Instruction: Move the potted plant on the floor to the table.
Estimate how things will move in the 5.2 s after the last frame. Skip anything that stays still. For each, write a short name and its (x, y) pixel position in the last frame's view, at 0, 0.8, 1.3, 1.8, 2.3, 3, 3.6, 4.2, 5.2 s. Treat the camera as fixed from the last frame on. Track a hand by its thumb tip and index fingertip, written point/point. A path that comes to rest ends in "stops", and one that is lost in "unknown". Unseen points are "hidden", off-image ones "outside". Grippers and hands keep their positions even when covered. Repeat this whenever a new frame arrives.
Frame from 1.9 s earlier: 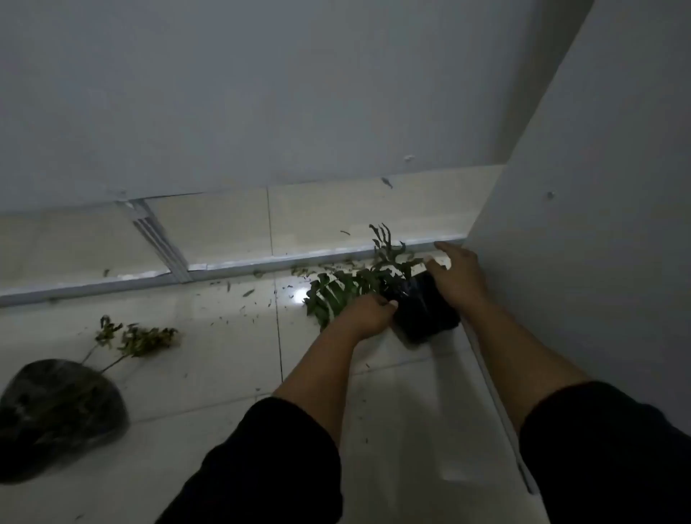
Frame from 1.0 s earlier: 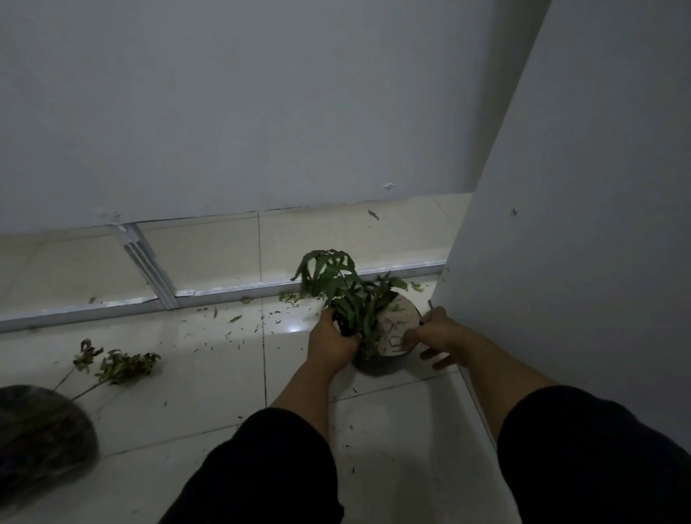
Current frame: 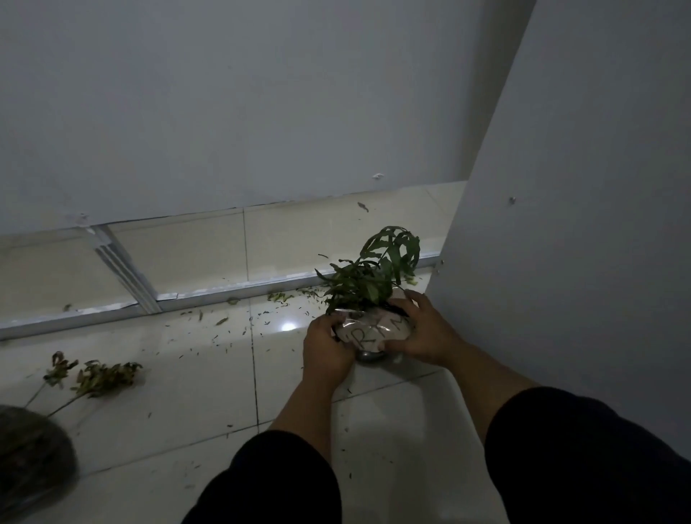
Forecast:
drooping green plant in cardboard-covered pot: (369, 319) (363, 299) (359, 286) (371, 293) stops
short wilted plant in plastic-wrapped pot: (28, 454) (28, 454) (28, 454) (28, 454) (28, 454) (28, 444) (210, 360) (249, 328) (253, 313)
left hand: (357, 343)/(348, 320) (353, 321)/(342, 298) (301, 345)/(283, 312) (130, 400)/(115, 357) outside outside (184, 429)/(174, 379) (232, 375)/(222, 336) (212, 373)/(212, 350)
right hand: (380, 349)/(388, 299) (367, 329)/(383, 288) (350, 313)/(354, 291) (208, 357)/(210, 327) (27, 474)/(51, 423) outside/(23, 453) (194, 410)/(215, 359) (250, 365)/(257, 332) (258, 350)/(264, 330)

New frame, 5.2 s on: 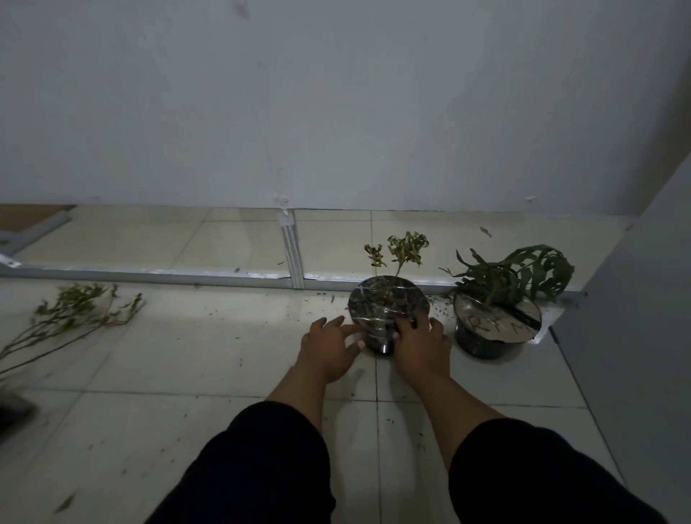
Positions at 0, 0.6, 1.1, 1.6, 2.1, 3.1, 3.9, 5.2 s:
tall branching plant in plastic-wrapped pot: (11, 402) (11, 402) (11, 402) (33, 397) (6, 406) (239, 331) (282, 326) (284, 313)
left hand: (362, 340)/(359, 323) (204, 290)/(206, 277) outside/(14, 324) outside outside (177, 370)/(181, 369) (234, 349)/(243, 349) (249, 329)/(242, 319)
right hand: (398, 332)/(401, 318) (257, 295)/(262, 277) (44, 337)/(57, 317) outside/(9, 369) outside (180, 335)/(210, 295) (267, 308)/(266, 308) (281, 327)/(288, 317)

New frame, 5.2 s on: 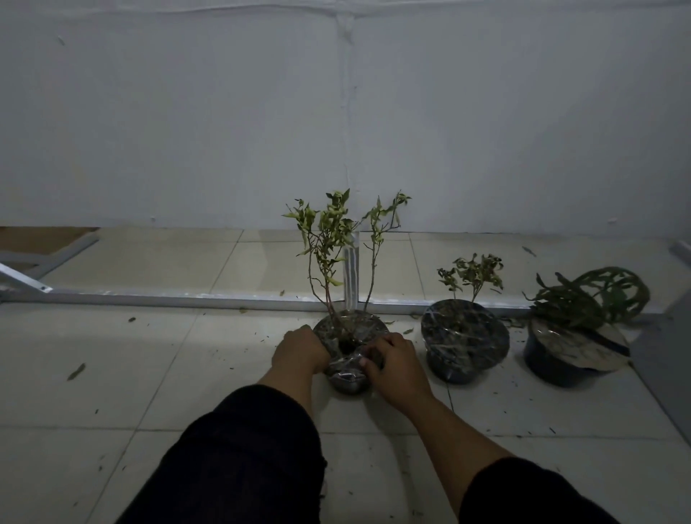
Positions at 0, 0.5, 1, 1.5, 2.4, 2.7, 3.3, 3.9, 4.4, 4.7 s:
drooping green plant in cardboard-covered pot: (577, 337) (577, 337) (565, 337) (551, 338) (642, 279) outside hidden hidden hidden hidden
left hand: (326, 359)/(314, 348) (434, 327)/(421, 325) (590, 364)/(557, 323) (582, 357)/(549, 325) outside/(661, 231) outside unknown
right hand: (363, 357)/(366, 346) (480, 343)/(478, 321) (624, 360)/(617, 341) (609, 352)/(598, 328) outside unknown

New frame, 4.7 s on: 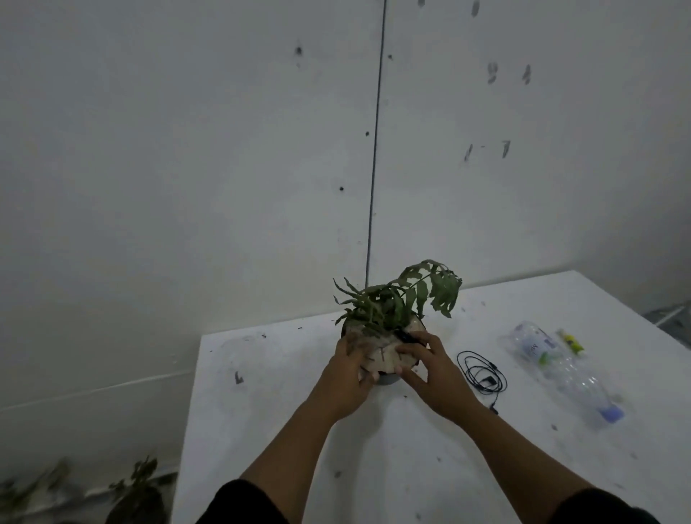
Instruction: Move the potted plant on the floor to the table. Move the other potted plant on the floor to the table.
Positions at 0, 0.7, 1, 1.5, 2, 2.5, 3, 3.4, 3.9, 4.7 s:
drooping green plant in cardboard-covered pot: (383, 336) (406, 317) (410, 308) (411, 303) (413, 302) stops
left hand: (375, 373)/(372, 340) (401, 337)/(398, 318) (405, 325)/(404, 308) (412, 319)/(405, 301) (406, 318)/(401, 301) (395, 322)/(392, 303) (402, 336)/(398, 313) (350, 360)/(344, 339) outside/(29, 520) outside
right hand: (400, 370)/(399, 352) (421, 338)/(422, 322) (424, 324)/(426, 309) (431, 320)/(426, 303) (429, 325)/(429, 307) (428, 321)/(431, 307) (423, 325)/(433, 310) (383, 354)/(387, 335) (124, 498)/(136, 459) outside

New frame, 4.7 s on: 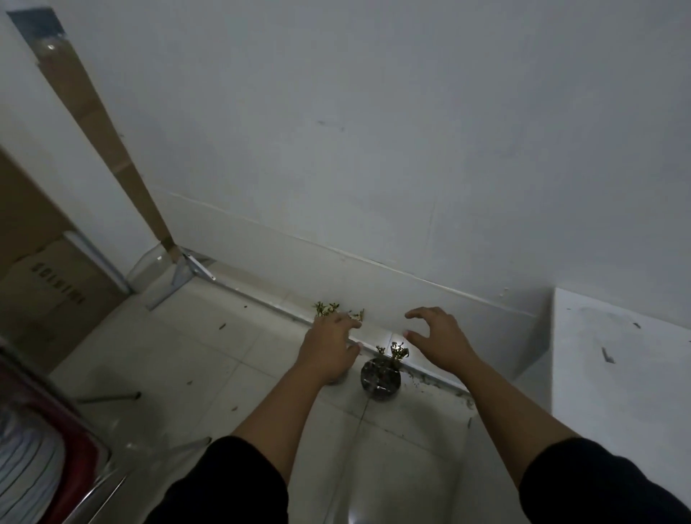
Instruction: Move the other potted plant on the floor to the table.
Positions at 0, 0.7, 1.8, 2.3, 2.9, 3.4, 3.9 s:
short wilted plant in plastic-wrapped pot: (380, 375) (380, 375) (380, 372) (376, 377) (388, 348) (447, 252) (523, 265)
left hand: (360, 343)/(359, 322) (368, 369)/(369, 360) (375, 391)/(377, 367) (371, 395)/(375, 371) (378, 370)/(378, 338) (436, 282)/(428, 238) (506, 307)/(504, 256)
right hand: (403, 331)/(405, 316) (381, 369)/(383, 360) (378, 390)/(384, 373) (377, 393)/(380, 378) (392, 370)/(395, 353) (453, 279)/(456, 261) (521, 307)/(536, 273)

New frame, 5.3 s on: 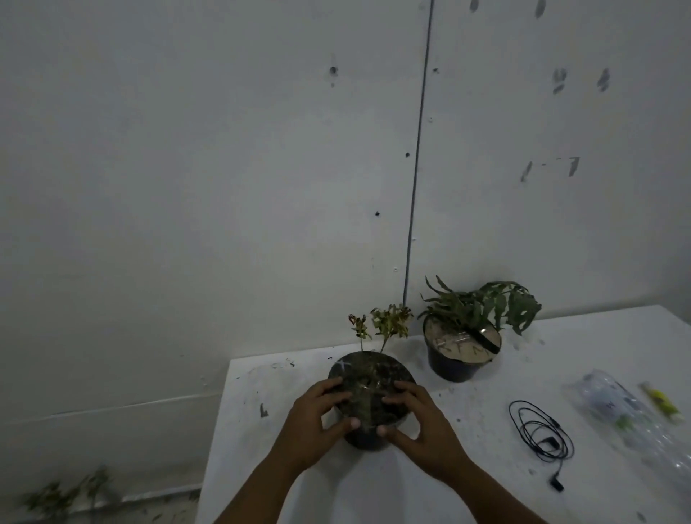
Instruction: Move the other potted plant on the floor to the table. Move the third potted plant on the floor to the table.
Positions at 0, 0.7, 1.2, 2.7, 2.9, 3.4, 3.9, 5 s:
short wilted plant in plastic-wrapped pot: (370, 387) (370, 349) (371, 349) (376, 340) (375, 343) (365, 351) (365, 351) hidden
left hand: (362, 422)/(354, 390) (353, 379)/(351, 359) (359, 380)/(354, 357) (363, 371)/(359, 349) (351, 377)/(350, 355) (221, 444)/(229, 409) (15, 513)/(36, 467) outside
right hand: (379, 429)/(384, 403) (375, 379)/(378, 364) (378, 371)/(382, 344) (380, 374)/(384, 351) (378, 388)/(380, 362) (270, 451)/(279, 417) outside/(80, 490) outside

